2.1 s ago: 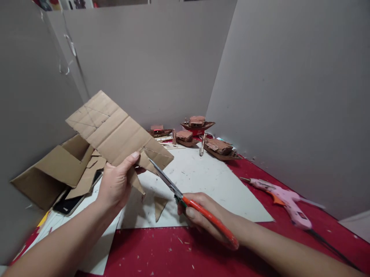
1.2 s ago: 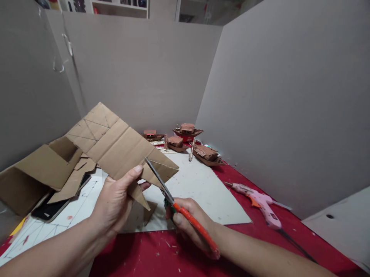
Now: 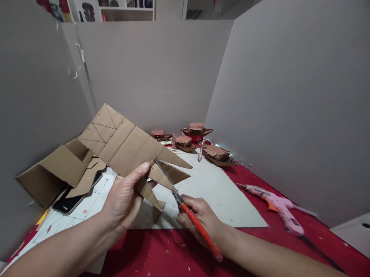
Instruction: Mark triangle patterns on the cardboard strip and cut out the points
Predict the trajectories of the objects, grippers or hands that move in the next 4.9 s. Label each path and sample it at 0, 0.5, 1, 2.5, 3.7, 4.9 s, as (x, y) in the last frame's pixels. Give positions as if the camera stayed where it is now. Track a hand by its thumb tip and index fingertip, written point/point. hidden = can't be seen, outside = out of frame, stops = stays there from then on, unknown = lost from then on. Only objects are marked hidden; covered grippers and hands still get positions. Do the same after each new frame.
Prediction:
left hand: (152, 163)/(149, 162) (151, 165)/(149, 164) (149, 164)/(148, 161) (143, 159)/(140, 158) (151, 163)/(147, 164) (142, 167)/(146, 163)

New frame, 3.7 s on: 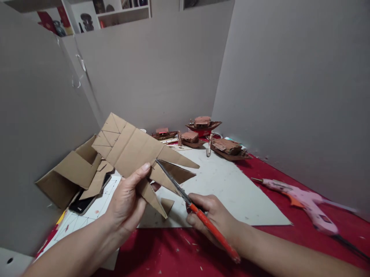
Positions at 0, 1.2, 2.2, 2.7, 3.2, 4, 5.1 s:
marked cardboard strip: (133, 152) (132, 150) (133, 149) (101, 129) (107, 127) (119, 132) (122, 139)
orange and green scissors: (190, 203) (189, 204) (188, 197) (193, 192) (195, 201) (191, 193) (196, 197)
left hand: (152, 164)/(149, 165) (145, 168)/(148, 164) (141, 171)/(147, 163) (120, 147)/(115, 148) (131, 151)/(124, 158) (145, 157)/(143, 158) (127, 152)/(126, 147)
right hand: (182, 216)/(196, 218) (180, 220)/(197, 217) (181, 213)/(199, 209) (189, 206)/(204, 203) (195, 220)/(207, 213) (186, 204)/(201, 208) (192, 211)/(205, 206)

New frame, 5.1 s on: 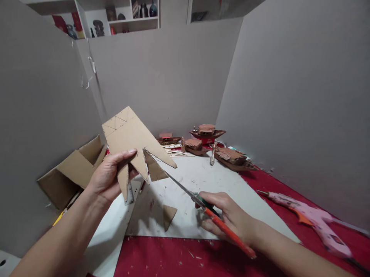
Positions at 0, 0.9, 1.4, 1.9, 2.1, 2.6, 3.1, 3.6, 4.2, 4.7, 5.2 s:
marked cardboard strip: (131, 140) (182, 176) (190, 183) (200, 191) (167, 162) (176, 189) (179, 167) (142, 147) (119, 132) (141, 126) (158, 138)
orange and green scissors: (202, 205) (219, 174) (223, 170) (227, 167) (229, 165) (233, 168) (251, 172) (239, 174) (201, 209) (196, 208) (195, 211)
left hand: (134, 154)/(134, 149) (180, 183)/(179, 189) (168, 180)/(160, 147) (162, 179)/(165, 180) (159, 169)/(158, 163) (169, 188)/(173, 176) (214, 233)/(212, 219) (160, 166)/(157, 174) (135, 154)/(131, 159) (145, 150)/(145, 148) (155, 160)/(157, 154)
right hand: (197, 220)/(212, 216) (201, 192)/(206, 189) unknown

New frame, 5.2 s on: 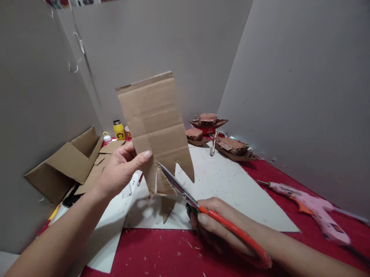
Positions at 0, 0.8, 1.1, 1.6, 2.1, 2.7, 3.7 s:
marked cardboard strip: (155, 127) (155, 131) (154, 129) (156, 129) (159, 125) (163, 124) (169, 125)
orange and green scissors: (195, 205) (197, 210) (197, 210) (198, 214) (199, 214) (199, 211) (200, 220)
left hand: (151, 152)/(154, 145) (149, 151)/(152, 148) (148, 151)/(151, 149) (148, 151)/(153, 146) (150, 158)/(156, 148) (153, 159)/(158, 148) (149, 167)/(160, 156)
right hand: (197, 217)/(202, 235) (202, 218)/(202, 244) (201, 219)/(204, 247) (201, 224)/(214, 250) (203, 228)/(212, 246) (204, 223)/(205, 242) (208, 237)/(214, 249)

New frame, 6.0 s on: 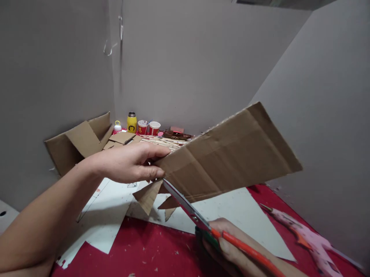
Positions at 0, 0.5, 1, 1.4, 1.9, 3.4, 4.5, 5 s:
marked cardboard strip: (223, 158) (228, 154) (227, 157) (225, 168) (217, 159) (170, 115) (157, 127) (194, 206)
orange and green scissors: (208, 228) (210, 226) (211, 224) (207, 222) (201, 213) (231, 197) (231, 204) (257, 174)
left hand: (167, 175)/(169, 179) (173, 173)/(175, 176) (175, 175)/(169, 177) (169, 177)/(162, 181) (166, 173)/(163, 177) (179, 148)/(173, 140) (176, 151)/(168, 152) (175, 168)/(180, 163)
right hand: (215, 241)/(221, 259) (229, 239)/(226, 256) (225, 233)/(231, 255) (212, 237)/(229, 248) (196, 229)/(214, 238) (206, 201)/(213, 198) (212, 199)/(221, 203) (238, 175)/(226, 180)

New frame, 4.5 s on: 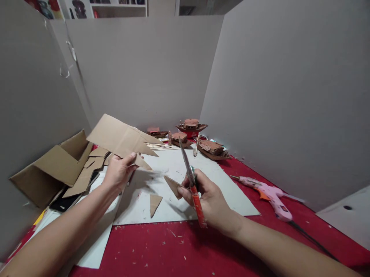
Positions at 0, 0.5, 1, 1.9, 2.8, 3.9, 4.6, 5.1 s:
marked cardboard strip: (121, 138) (164, 198) (173, 187) (163, 204) (164, 212) (169, 189) (176, 199) (175, 178)
orange and green scissors: (193, 187) (206, 156) (222, 157) (218, 154) (210, 155) (226, 150) (233, 154) (231, 155)
left hand: (142, 154)/(138, 157) (145, 170)/(147, 164) (150, 160)/(150, 151) (165, 178)/(169, 167) (162, 168)/(166, 172) (157, 168)/(162, 171) unknown
right hand: (179, 187)/(187, 188) (192, 161)/(190, 167) (190, 171)/(198, 170) (193, 168)/(196, 167) (189, 175)/(187, 172) (197, 163)/(198, 159) (200, 161)/(203, 157) (203, 157)/(203, 158)

